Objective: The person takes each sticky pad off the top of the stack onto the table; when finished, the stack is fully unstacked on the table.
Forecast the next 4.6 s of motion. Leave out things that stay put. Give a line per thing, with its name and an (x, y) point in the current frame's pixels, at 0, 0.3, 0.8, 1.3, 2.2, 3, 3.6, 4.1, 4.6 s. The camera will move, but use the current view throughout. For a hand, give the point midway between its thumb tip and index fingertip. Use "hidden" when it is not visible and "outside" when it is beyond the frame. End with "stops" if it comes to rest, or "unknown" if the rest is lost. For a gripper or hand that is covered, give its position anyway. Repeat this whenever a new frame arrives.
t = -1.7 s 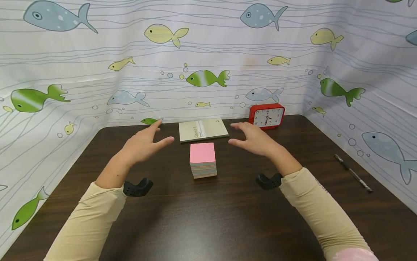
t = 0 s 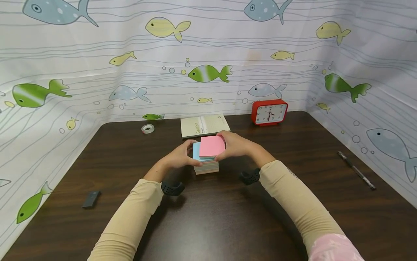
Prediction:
pink sticky pad: (212, 146) (218, 147) (234, 148) (237, 155) (236, 162) stops
right hand: (211, 149) (218, 148) (235, 150) (237, 156) (228, 154) (207, 150) (204, 154) stops

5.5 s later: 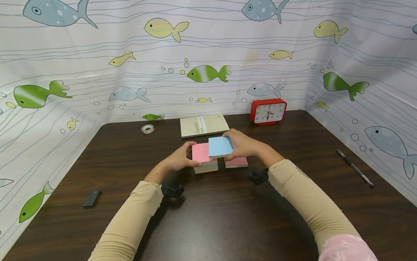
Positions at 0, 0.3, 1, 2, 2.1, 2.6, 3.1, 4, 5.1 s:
blue sticky pad: (221, 146) (228, 147) (247, 148) (261, 154) stops
right hand: (220, 148) (228, 148) (248, 149) (263, 154) (263, 155) (249, 150) (231, 152) (202, 156) (208, 156)

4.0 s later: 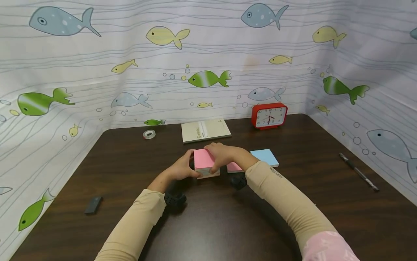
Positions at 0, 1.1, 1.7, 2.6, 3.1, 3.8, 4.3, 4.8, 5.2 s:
pink sticky pad: (205, 158) (210, 158) (216, 157) (227, 155) (240, 155) (256, 156) (266, 157) (272, 157) (276, 154)
right hand: (203, 161) (209, 160) (216, 160) (228, 158) (241, 156) (257, 157) (268, 158) (273, 157) (276, 155)

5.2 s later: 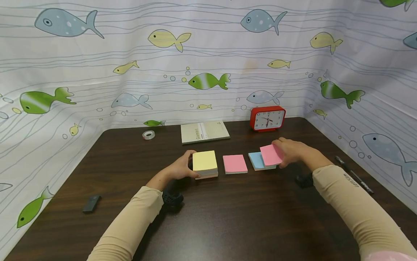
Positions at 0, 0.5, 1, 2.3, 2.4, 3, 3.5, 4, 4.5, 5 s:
pink sticky pad: (272, 154) (276, 155) (282, 153) (285, 157) stops
right hand: (274, 157) (280, 156) (287, 154) (285, 155) (283, 154) (254, 156) (236, 158) (223, 156) (214, 159) (207, 160)

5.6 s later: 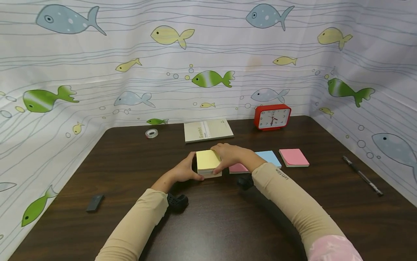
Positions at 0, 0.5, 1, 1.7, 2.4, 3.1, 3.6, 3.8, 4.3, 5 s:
yellow sticky pad: (208, 159) (209, 159) (209, 159) (208, 159) (215, 166) (216, 182) (214, 193) (213, 195) stops
right hand: (208, 161) (210, 162) (209, 163) (209, 162) (215, 168) (216, 184) (214, 195) (213, 197) (210, 186) (211, 168)

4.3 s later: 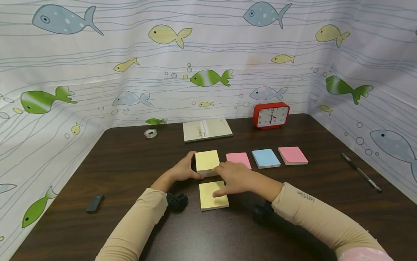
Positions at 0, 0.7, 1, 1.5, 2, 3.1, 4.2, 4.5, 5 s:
yellow sticky pad: (208, 160) (208, 160) (208, 160) (206, 161) (205, 161) (205, 161) (213, 163) (217, 166) (224, 170)
right hand: (209, 185) (210, 167) (210, 164) (206, 162) (204, 162) (204, 162) (212, 165) (216, 167) (222, 170)

